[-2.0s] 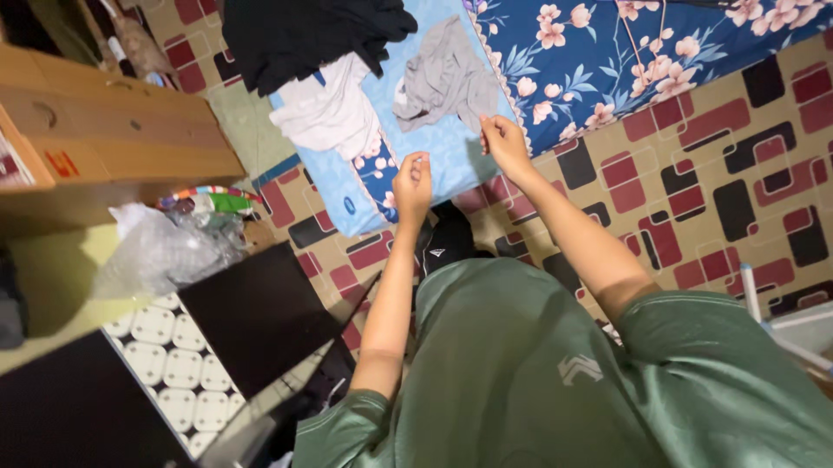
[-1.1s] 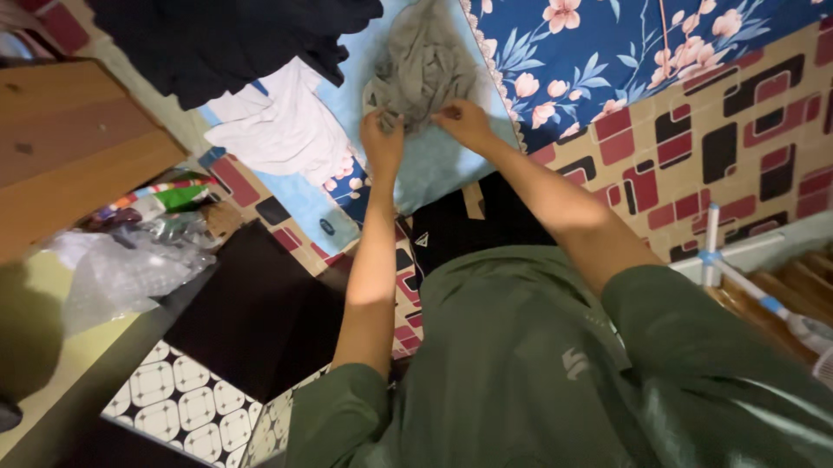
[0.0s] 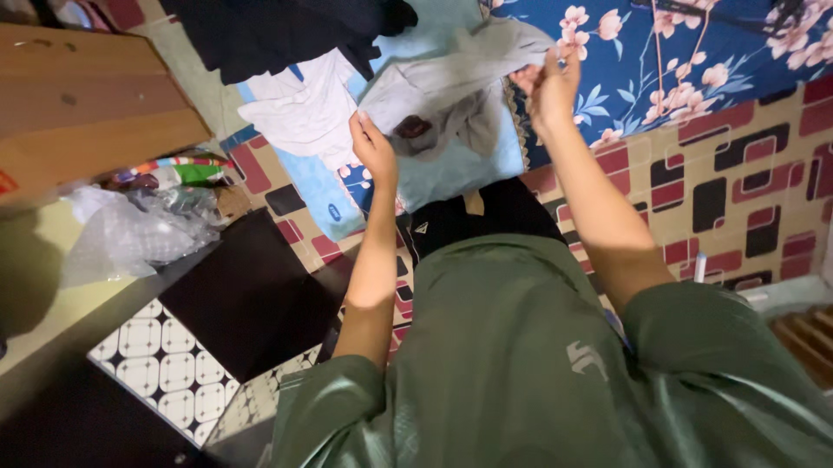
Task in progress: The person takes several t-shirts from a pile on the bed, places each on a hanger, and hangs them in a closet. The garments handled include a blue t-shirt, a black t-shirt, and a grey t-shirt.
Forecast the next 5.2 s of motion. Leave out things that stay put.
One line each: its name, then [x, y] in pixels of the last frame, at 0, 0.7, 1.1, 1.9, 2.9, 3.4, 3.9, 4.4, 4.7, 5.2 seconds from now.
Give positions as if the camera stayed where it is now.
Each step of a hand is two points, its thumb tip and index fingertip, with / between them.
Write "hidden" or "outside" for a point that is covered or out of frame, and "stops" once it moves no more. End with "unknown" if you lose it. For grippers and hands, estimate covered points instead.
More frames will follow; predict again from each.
grey t-shirt: [449, 91] [471, 119] [538, 129] [482, 133] [551, 176] [570, 119] [587, 94] [582, 93] [583, 92] [568, 96]
pale pink hanger: [677, 39] [677, 39] [677, 39] [677, 39] [677, 39] [677, 39] [679, 46] [686, 58] [702, 68] [717, 47]
left hand: [366, 117]/[369, 112] [455, 142]/[451, 138] [522, 188]/[507, 142] [386, 171]/[394, 153] [456, 147]/[465, 146] [535, 77]/[541, 70] [578, 69]/[590, 58] [597, 72]/[604, 64] [613, 79]/[614, 75] [587, 88]/[593, 76]
right hand: [552, 51]/[550, 53] [498, 137]/[497, 129] [527, 156]/[527, 152] [543, 64]/[541, 54] [617, 166]/[617, 160] [638, 105]/[642, 101] [678, 64]/[691, 55] [697, 60]/[697, 60] [707, 88]/[707, 89] [733, 98]/[736, 90]

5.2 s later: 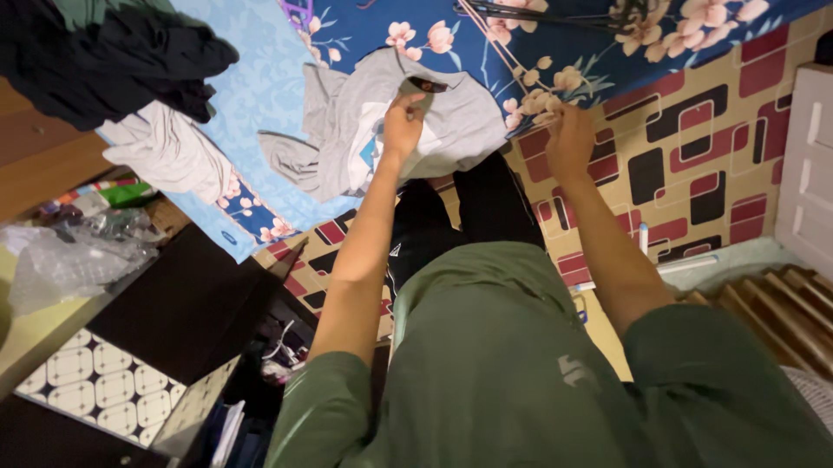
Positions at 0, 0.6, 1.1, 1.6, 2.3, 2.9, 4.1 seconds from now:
grey t-shirt: [388, 126] [384, 128] [385, 123] [383, 125] [377, 137] [382, 146] [375, 178]
pale pink hanger: [515, 72] [446, 26] [454, 11] [430, 32] [424, 86] [429, 109] [406, 140]
left hand: [417, 109]/[423, 96] [407, 102]/[412, 73] [403, 102]/[408, 71] [397, 111]/[403, 84] [400, 127]/[379, 107] [366, 122]/[360, 110] [383, 180]/[369, 150]
right hand: [555, 117]/[559, 107] [458, 40]/[454, 30] [488, 10]/[481, 15] outside [473, 78]/[472, 88] [487, 104]/[486, 110] [449, 126]/[450, 133]

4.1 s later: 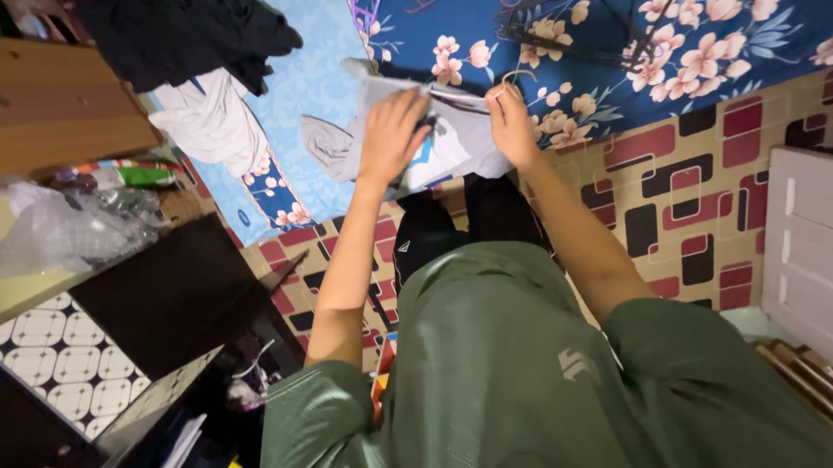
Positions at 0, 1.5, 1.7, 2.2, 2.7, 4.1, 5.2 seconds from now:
grey t-shirt: [419, 134] [389, 237] [389, 244] [371, 308] [352, 394] [326, 428] [355, 421]
pale pink hanger: [458, 91] [411, 219] [400, 238] [333, 328] [307, 421] [259, 454] [298, 444]
left hand: [428, 132]/[424, 97] [385, 261]/[382, 255] [376, 290]/[373, 286] [341, 395]/[334, 392] outside [383, 467]/outside [387, 412]/[385, 409]
right hand: [491, 98]/[491, 104] [453, 198]/[455, 182] [449, 187]/[439, 177] [389, 232]/[383, 216] [322, 297]/[313, 294] [235, 455]/[245, 440] [269, 460]/[272, 457]

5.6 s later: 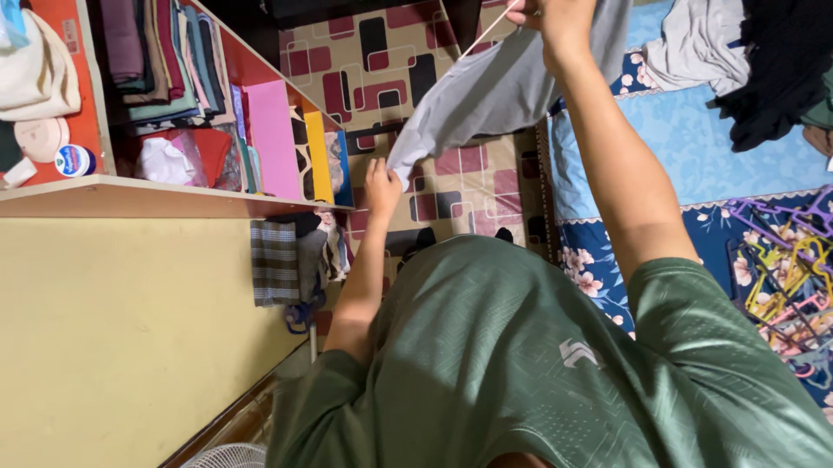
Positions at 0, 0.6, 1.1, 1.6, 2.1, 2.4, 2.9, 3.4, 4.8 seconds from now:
grey t-shirt: [495, 88] [491, 108] [529, 118] [509, 108] [481, 105] [434, 127] [387, 120] [370, 27] outside
pale pink hanger: [501, 20] [521, 19] [528, 42] [536, 47] [470, 31] [440, 40] [396, 20] outside outside
left hand: [390, 168]/[384, 157] [402, 147]/[395, 134] [449, 65]/[429, 18] [435, 79]/[438, 71] [406, 88]/[408, 78] [382, 110]/[380, 99] [354, 99]/[353, 86] [347, 30]/[345, 11] outside
right hand: outside outside [523, 38]/[511, 42] [541, 36]/[532, 43] [490, 35]/[488, 18] [464, 22]/[458, 11] [406, 6]/outside outside outside

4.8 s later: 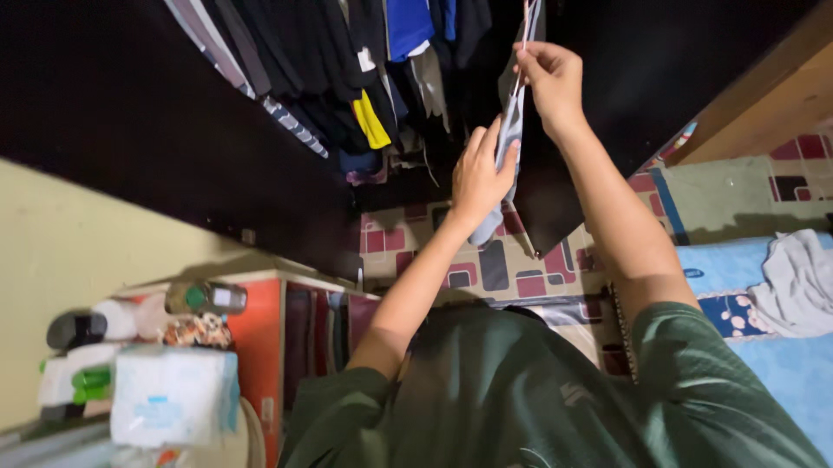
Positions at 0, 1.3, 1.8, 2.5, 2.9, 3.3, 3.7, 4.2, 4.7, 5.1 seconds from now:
grey t-shirt: [508, 143] outside outside outside outside outside outside stops
pale pink hanger: [522, 58] outside outside outside outside outside outside outside outside outside
left hand: [515, 143]/[503, 115] outside outside outside outside outside outside outside outside outside
right hand: [519, 54]/[514, 50] outside outside outside outside outside outside outside outside outside

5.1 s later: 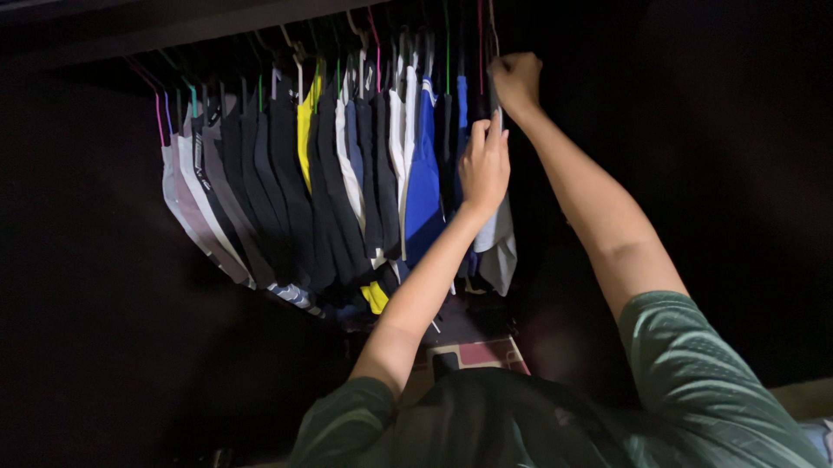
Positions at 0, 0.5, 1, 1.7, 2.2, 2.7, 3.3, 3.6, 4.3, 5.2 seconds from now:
grey t-shirt: [498, 214] [506, 176] [513, 185] [516, 188] [503, 192] [495, 182] [495, 182] [495, 182] [495, 182] hidden
left hand: [506, 132]/[498, 111] [505, 191]/[501, 165] [502, 233]/[498, 229] [482, 190]/[471, 198] [478, 199]/[460, 213] [458, 185]/[449, 193] [537, 266]/[529, 268] [571, 346]/[568, 345] outside outside
right hand: [497, 59]/[494, 65] [502, 110]/[502, 82] [516, 186]/[515, 173] [519, 200]/[516, 189] [503, 217]/[514, 180] [511, 166]/[520, 114] [562, 243]/[557, 244] [608, 342]/[597, 348] outside outside

